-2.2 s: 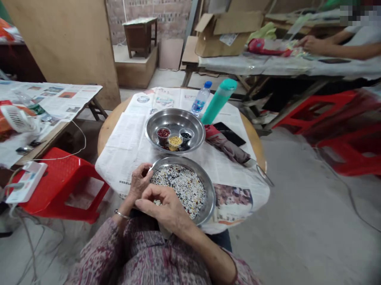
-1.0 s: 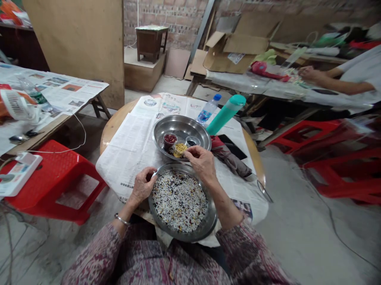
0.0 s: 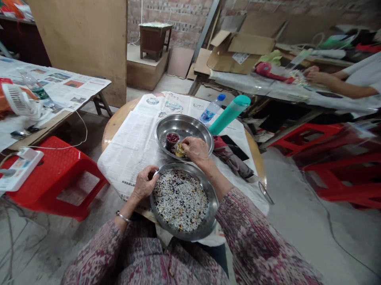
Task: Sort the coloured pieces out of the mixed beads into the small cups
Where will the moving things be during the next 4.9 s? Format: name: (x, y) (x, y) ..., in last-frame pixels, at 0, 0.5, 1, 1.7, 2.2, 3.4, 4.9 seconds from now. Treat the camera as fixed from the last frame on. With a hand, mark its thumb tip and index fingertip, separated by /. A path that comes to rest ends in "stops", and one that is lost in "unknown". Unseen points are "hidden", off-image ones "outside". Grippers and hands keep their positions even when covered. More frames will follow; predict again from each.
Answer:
small dark red bead: hidden hidden hidden hidden (168, 187) (172, 138) hidden
right hand: (184, 144)/(181, 145) (175, 184)/(172, 185) (171, 196)/(168, 198) (173, 218)/(176, 219) (170, 193)/(166, 190) (174, 138)/(172, 137) (173, 184)/(168, 182)

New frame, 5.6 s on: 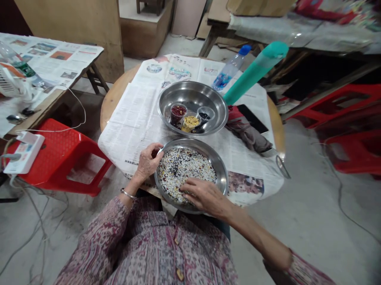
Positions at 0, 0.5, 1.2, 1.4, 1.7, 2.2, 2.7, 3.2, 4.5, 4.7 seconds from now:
left hand: (162, 152)/(164, 149) (161, 152)/(164, 149) (161, 152)/(164, 149) (161, 152)/(164, 149) (162, 152)/(164, 149) (162, 152)/(164, 148) (161, 152)/(162, 149) (172, 160)/(178, 153) (189, 167)/(190, 151) (195, 167)/(199, 164)
right hand: (185, 192)/(182, 193) (166, 177)/(164, 169) (169, 173)/(165, 170) (171, 181)/(167, 181) (183, 173)/(180, 171) (177, 172)/(173, 170) (181, 169)/(177, 166) (192, 165)/(190, 157) (207, 181)/(203, 181) (208, 182)/(204, 180)

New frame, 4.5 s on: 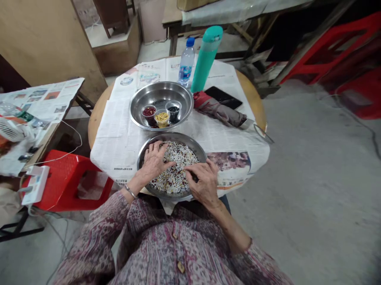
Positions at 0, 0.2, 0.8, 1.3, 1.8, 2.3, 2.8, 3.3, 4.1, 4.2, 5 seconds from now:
left hand: (173, 161)/(169, 146) (177, 160)/(181, 156) (185, 171)/(187, 153) (180, 175)/(183, 175) (173, 174)/(176, 167) (190, 181)/(189, 176) (169, 173)/(172, 174) (167, 189)/(165, 165) (181, 178)/(185, 163) (177, 173)/(183, 168) (169, 172)/(175, 173)

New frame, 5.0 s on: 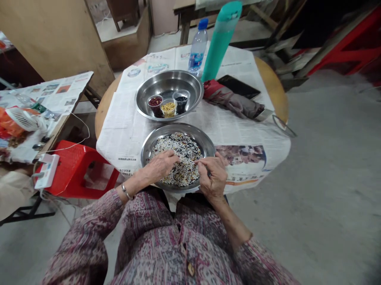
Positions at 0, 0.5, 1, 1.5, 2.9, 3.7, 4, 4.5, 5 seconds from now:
left hand: (173, 164)/(179, 165) (175, 176)/(182, 161) (181, 171)/(186, 167) (174, 161)/(181, 162) (185, 170)/(188, 170) (181, 163)/(176, 165) (181, 166)/(177, 168) (180, 165)/(179, 167) (177, 164)/(179, 167)

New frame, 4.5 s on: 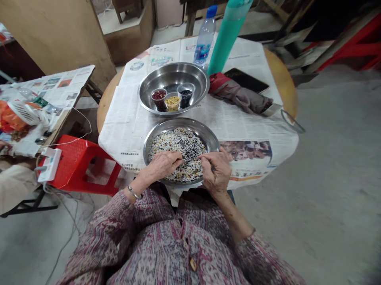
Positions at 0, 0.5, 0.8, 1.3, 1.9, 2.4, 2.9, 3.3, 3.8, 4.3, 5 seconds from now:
left hand: (182, 160)/(181, 162) (180, 159)/(182, 162) (176, 157)/(184, 159) (172, 156)/(181, 158) (176, 164)/(186, 166) (153, 160)/(156, 164) (170, 160)/(171, 164) (172, 163)/(174, 165) (159, 150)/(166, 146) (157, 149)/(167, 141) (159, 148)/(167, 145)

